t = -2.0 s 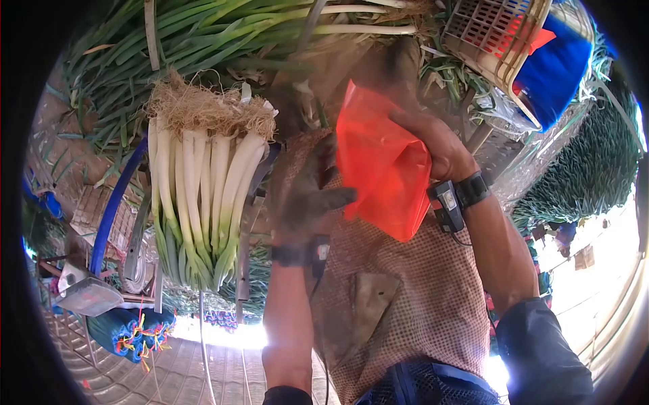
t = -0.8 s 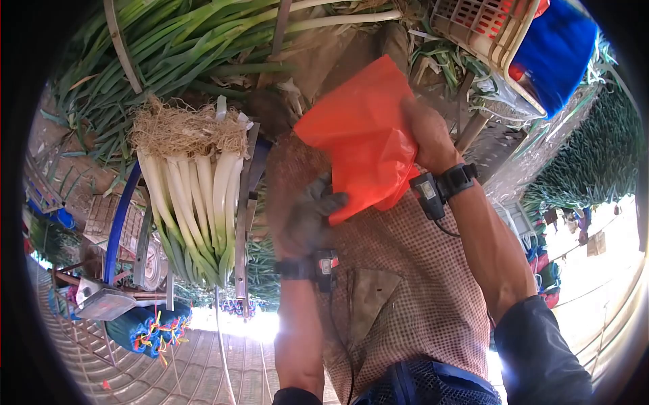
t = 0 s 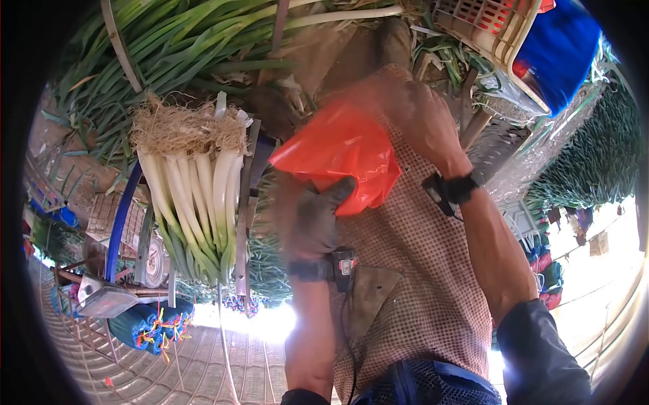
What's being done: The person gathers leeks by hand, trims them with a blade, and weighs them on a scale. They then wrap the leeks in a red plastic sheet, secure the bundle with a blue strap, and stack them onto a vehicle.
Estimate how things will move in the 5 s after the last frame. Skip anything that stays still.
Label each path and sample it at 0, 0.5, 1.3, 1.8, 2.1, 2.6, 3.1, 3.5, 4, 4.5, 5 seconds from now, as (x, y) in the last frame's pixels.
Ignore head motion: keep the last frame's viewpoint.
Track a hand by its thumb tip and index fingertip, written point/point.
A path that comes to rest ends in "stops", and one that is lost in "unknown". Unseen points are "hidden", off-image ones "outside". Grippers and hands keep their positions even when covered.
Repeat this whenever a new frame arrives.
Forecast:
red plastic bag: (343, 154) (314, 133) (317, 161) (275, 227) (192, 170) (195, 117) (195, 128) (187, 126) (183, 125) (182, 138) (188, 142)
left hand: (341, 177)/(336, 164) (297, 170)/(293, 157) (306, 206)/(289, 159) (233, 261)/(238, 238) (130, 174)/(125, 161) (151, 125)/(150, 110) (157, 156)/(160, 136) (135, 156)/(140, 151) (140, 151)/(141, 164) (142, 166)/(145, 173) (138, 178)/(148, 184)
right hand: (391, 110)/(407, 92) (364, 133)/(367, 127) (347, 204)/(350, 198) (330, 161)/(317, 147) (255, 142)/(248, 121) (229, 121)/(222, 109) (230, 139)/(223, 138) (242, 156)/(236, 153) (243, 161)/(243, 165) (243, 171)/(238, 165) (241, 192)/(246, 183)

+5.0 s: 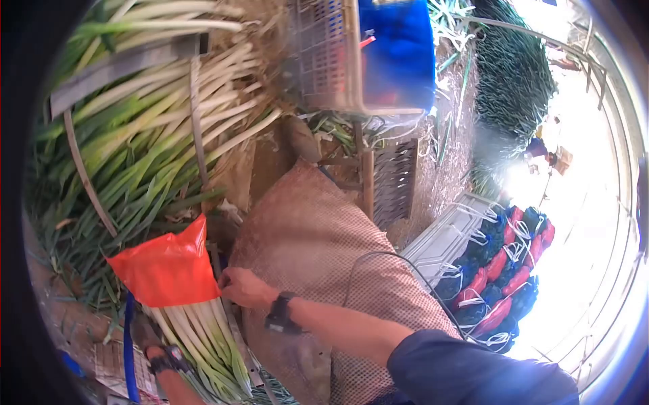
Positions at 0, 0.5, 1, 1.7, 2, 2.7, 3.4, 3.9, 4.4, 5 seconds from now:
blue mesh bag with white drawstring: hidden (409, 59) (415, 60) (373, 71) (357, 60) (366, 108) (294, 210) (227, 210) (134, 244) (180, 291)
left hand: (134, 311)/(145, 316) (227, 364)/(232, 367) (249, 299)/(251, 304) (362, 114)/(353, 115) (349, 115)/(328, 111) (349, 229)/(338, 217) (270, 324)/(268, 319) (261, 276)/(267, 270) (252, 259)/(258, 256) (251, 297)/(248, 287)
right hand: (223, 291)/(224, 285) (431, 75)/(434, 83) (436, 62)/(438, 67) (419, 59)/(417, 58) (385, 88)/(389, 88) (378, 166)/(375, 157) (381, 19)/(361, 10) (204, 149)/(211, 142) (133, 313)/(128, 294) (141, 314)/(136, 310)

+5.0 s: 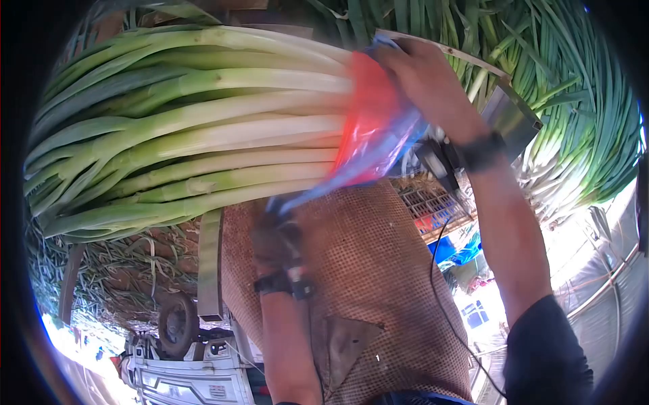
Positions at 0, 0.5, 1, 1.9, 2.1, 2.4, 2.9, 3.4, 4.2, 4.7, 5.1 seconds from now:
red plastic bag: (370, 122) (370, 122) (370, 122) (393, 120) (395, 117) (397, 109) (396, 83) (410, 101) (414, 210) (351, 183) (351, 184)
bundle of trimmed leeks: (208, 132) (208, 132) (208, 132) (184, 129) (188, 136) (193, 134) (196, 147) (186, 163) (235, 258) (312, 280) (317, 287)
blue mesh bag with white drawstring: (380, 152) (299, 144) (319, 115) (294, 91) (281, 84) (238, 75) (246, 69) (231, 110) (445, 269) (366, 225) (365, 230)
left hand: (275, 210)/(286, 203) (269, 258)/(287, 242) (266, 164)/(275, 171) (114, 229)/(132, 218) (137, 231)/(153, 227) (144, 192)/(149, 194) (154, 208)/(160, 210) (172, 249)/(178, 250) (259, 348)/(261, 348) (297, 357)/(298, 358) (280, 396)/(276, 401)
right hand: (375, 60)/(385, 57) (288, 94)/(280, 84) (289, 260)/(278, 239) (220, 109)/(236, 141) (239, 76)/(246, 126) (221, 77)/(236, 118) (247, 67)/(268, 119) (231, 139)/(279, 204) (424, 309)/(407, 306) (366, 251)/(364, 249) (369, 260)/(366, 256)

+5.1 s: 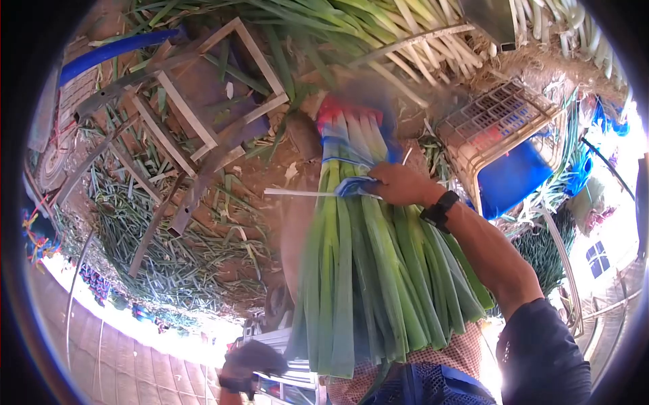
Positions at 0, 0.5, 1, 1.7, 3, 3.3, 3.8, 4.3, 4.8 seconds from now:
red plastic bag: (350, 113) (349, 116) (358, 112) (359, 108) (363, 114) (414, 169) hidden hidden hidden
bundle of trimmed leeks: (370, 238) (372, 229) (372, 228) (371, 224) (371, 242) (388, 327) (359, 378) (375, 358) outside
blue mesh bag with white drawstring: (352, 152) (359, 134) (364, 141) (361, 138) (372, 191) (415, 279) (375, 372) (388, 353) (460, 403)
left hand: (270, 343)/(272, 349) (350, 168)/(343, 152) (328, 166)/(328, 166) (313, 170)/(315, 173) (285, 283)/(288, 279) (269, 393)/(276, 388) (242, 378)/(247, 374) (429, 351)/(402, 339) outside
right hand: (364, 186)/(372, 184) (388, 149)/(381, 145) (403, 158)/(405, 145) (393, 152)/(399, 147) (450, 224)/(447, 214) (503, 341)/(516, 336) (542, 360)/(539, 325) (549, 375)/(529, 364) (562, 357)/(539, 339)

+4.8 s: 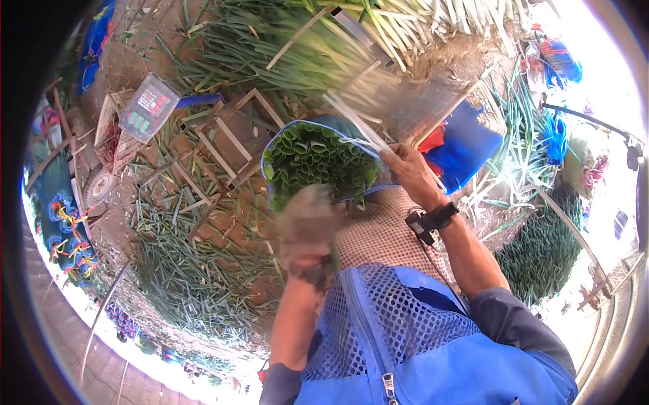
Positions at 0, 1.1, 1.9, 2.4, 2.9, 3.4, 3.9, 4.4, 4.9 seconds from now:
bundle of trimmed leeks: (316, 162) (334, 172) (266, 206) (277, 190) (276, 206) (276, 229) (272, 158) (234, 134) (268, 206)
blue mesh bag with white drawstring: (319, 158) (337, 170) (277, 197) (291, 184) outside (276, 229) (272, 158) (234, 129) (271, 207)
left hand: (321, 201)/(321, 198) (297, 200)/(286, 192) (346, 171)/(350, 160) (363, 121)/(363, 123) outside (67, 275)/(86, 277) (304, 223)/(298, 207) (276, 256)/(278, 252) (383, 214)/(382, 200)
right hand: (383, 149)/(383, 159) (510, 154)/(491, 177) (496, 197)/(484, 248) (482, 234)/(462, 277) outside (280, 198)/(291, 207) (287, 76)/(298, 106) (248, 54)/(253, 81) (272, 253)/(250, 238)

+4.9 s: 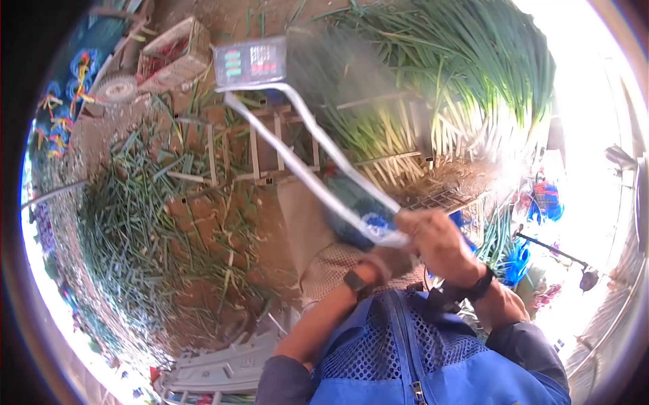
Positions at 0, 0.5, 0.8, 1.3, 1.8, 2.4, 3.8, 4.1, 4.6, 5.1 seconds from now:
bundle of trimmed leeks: (357, 211) (419, 225) (426, 210) (428, 208) (406, 202) (357, 204) (379, 188) (365, 187) (370, 185) (387, 181)
blue mesh bag with white drawstring: (360, 213) (419, 225) (426, 210) (428, 208) (406, 202) (357, 204) (379, 188) (365, 187) (370, 185) (387, 181)
left hand: (417, 256)/(419, 247) (395, 262)/(394, 255) (374, 264)/(373, 257) (374, 248)/(373, 242) (362, 237)/(362, 233) (339, 228)/(330, 229) (372, 220)/(372, 216) (360, 216)/(356, 215) (365, 201)/(362, 199) (382, 227)/(385, 226)
right hand: (405, 234)/(395, 218) (478, 353)/(457, 344) (424, 268)/(404, 279) (435, 277)/(417, 285) (395, 260)/(373, 269) (384, 166)/(380, 175) (370, 222)/(380, 218) (366, 223)/(373, 212) (377, 213)/(379, 199) (382, 223)/(380, 210)

